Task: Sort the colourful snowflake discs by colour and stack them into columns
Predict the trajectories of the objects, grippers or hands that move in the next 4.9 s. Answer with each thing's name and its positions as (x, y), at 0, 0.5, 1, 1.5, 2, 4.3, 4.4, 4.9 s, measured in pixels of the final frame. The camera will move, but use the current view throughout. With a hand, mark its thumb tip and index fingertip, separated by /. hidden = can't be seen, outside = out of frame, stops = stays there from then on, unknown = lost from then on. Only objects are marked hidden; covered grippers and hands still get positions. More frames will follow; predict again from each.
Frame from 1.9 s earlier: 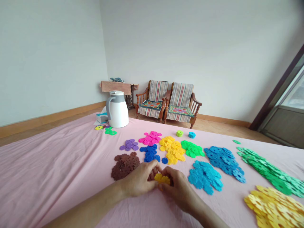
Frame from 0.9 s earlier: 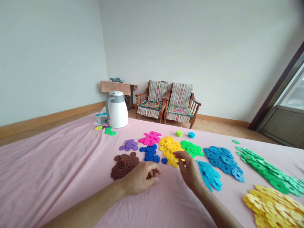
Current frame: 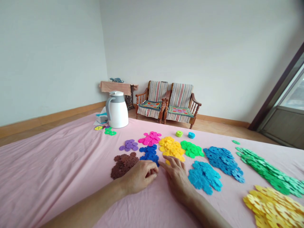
left hand: (154, 176)/(158, 178) (157, 176)/(159, 181) (158, 176)/(160, 180) (157, 175)/(159, 179) (157, 173)/(158, 177) (147, 152)/(150, 147) (148, 152)/(151, 146) (136, 148)/(138, 148)
right hand: (168, 171)/(159, 163) (178, 165)/(177, 165) (185, 170)/(188, 168) (199, 166)/(196, 168) (198, 166)/(194, 168) (185, 170)/(183, 175) stops

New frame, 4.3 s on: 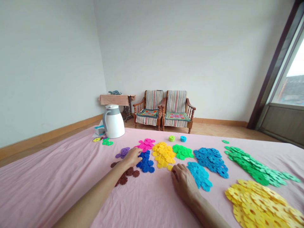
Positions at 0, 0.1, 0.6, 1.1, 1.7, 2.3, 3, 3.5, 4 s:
pile of brown discs: (125, 174) (125, 174) (125, 174) (123, 173) (125, 177) (129, 184) (151, 200) stops
pile of purple discs: (123, 153) (123, 153) (123, 153) (123, 153) (123, 153) (123, 153) (128, 155) (131, 156) (131, 161)
left hand: (141, 158)/(144, 153) (142, 158)/(145, 153) (129, 154)/(132, 155) (121, 165)/(125, 163) (131, 171)/(134, 166) (136, 189)/(140, 174) (134, 160)/(134, 151) (133, 159)/(136, 153) (123, 166)/(126, 165)

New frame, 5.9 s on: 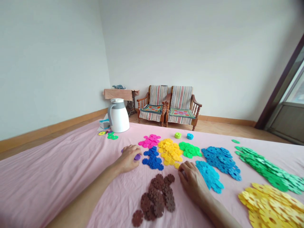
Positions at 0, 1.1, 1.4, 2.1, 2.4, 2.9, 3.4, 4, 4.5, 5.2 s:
pile of purple discs: (136, 156) (137, 159) (139, 161) (141, 171) (141, 170) (140, 172) (138, 174) (138, 173) stops
left hand: (137, 161)/(142, 158) (141, 163)/(142, 154) (143, 165)/(144, 157) (147, 178)/(149, 167) (148, 175)/(149, 167) (144, 165)/(146, 166) (132, 157)/(132, 155) (138, 180)/(140, 171) (133, 164)/(140, 159) (127, 172)/(135, 168)

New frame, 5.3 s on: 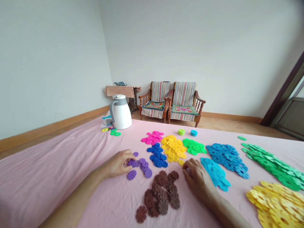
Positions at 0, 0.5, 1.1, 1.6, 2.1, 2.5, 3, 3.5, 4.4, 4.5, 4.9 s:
purple disc: (131, 163) (134, 153) (140, 154) hidden hidden hidden hidden hidden hidden hidden hidden
purple disc: hidden hidden hidden hidden hidden hidden hidden (144, 165) (140, 154) stops
left hand: (131, 167)/(138, 163) (134, 156)/(138, 154) (140, 158)/(144, 155) (142, 164)/(149, 162) (139, 160)/(142, 155) (139, 158)/(141, 154) (144, 166)/(148, 161) (145, 171)/(151, 166) (140, 158)/(143, 155) (140, 158)/(143, 155) (136, 163)/(137, 159)

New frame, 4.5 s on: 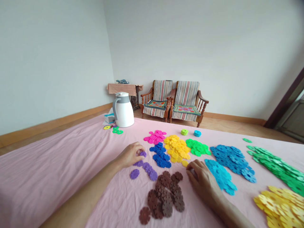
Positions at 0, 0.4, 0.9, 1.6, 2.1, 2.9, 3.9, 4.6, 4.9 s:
purple disc: hidden (136, 163) (135, 161) (143, 153) (143, 154) (143, 154) hidden hidden hidden
purple disc: hidden (140, 163) (140, 163) (140, 163) (140, 163) (139, 156) (143, 153) stops
left hand: (143, 158)/(146, 155) (139, 162)/(139, 158) (134, 166)/(137, 162) (142, 156)/(147, 153) (142, 156)/(141, 156) (138, 160)/(140, 157) (143, 154)/(145, 148) (136, 181)/(138, 174) (135, 179)/(137, 173)

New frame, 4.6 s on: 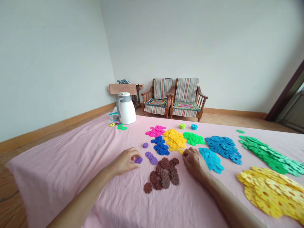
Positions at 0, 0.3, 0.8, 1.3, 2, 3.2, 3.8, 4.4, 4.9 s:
purple disc: (139, 160) (139, 160) (145, 140) (145, 144) (145, 145) (144, 145) (144, 145) hidden hidden
purple disc: hidden hidden hidden hidden hidden hidden hidden (149, 155) (144, 144)
left hand: (139, 165)/(141, 160) (138, 164)/(140, 160) (145, 142)/(146, 140) (145, 145)/(146, 141) (143, 148)/(150, 142) (142, 149)/(146, 142) (143, 149)/(145, 146) (148, 158)/(152, 156) (142, 146)/(144, 144)

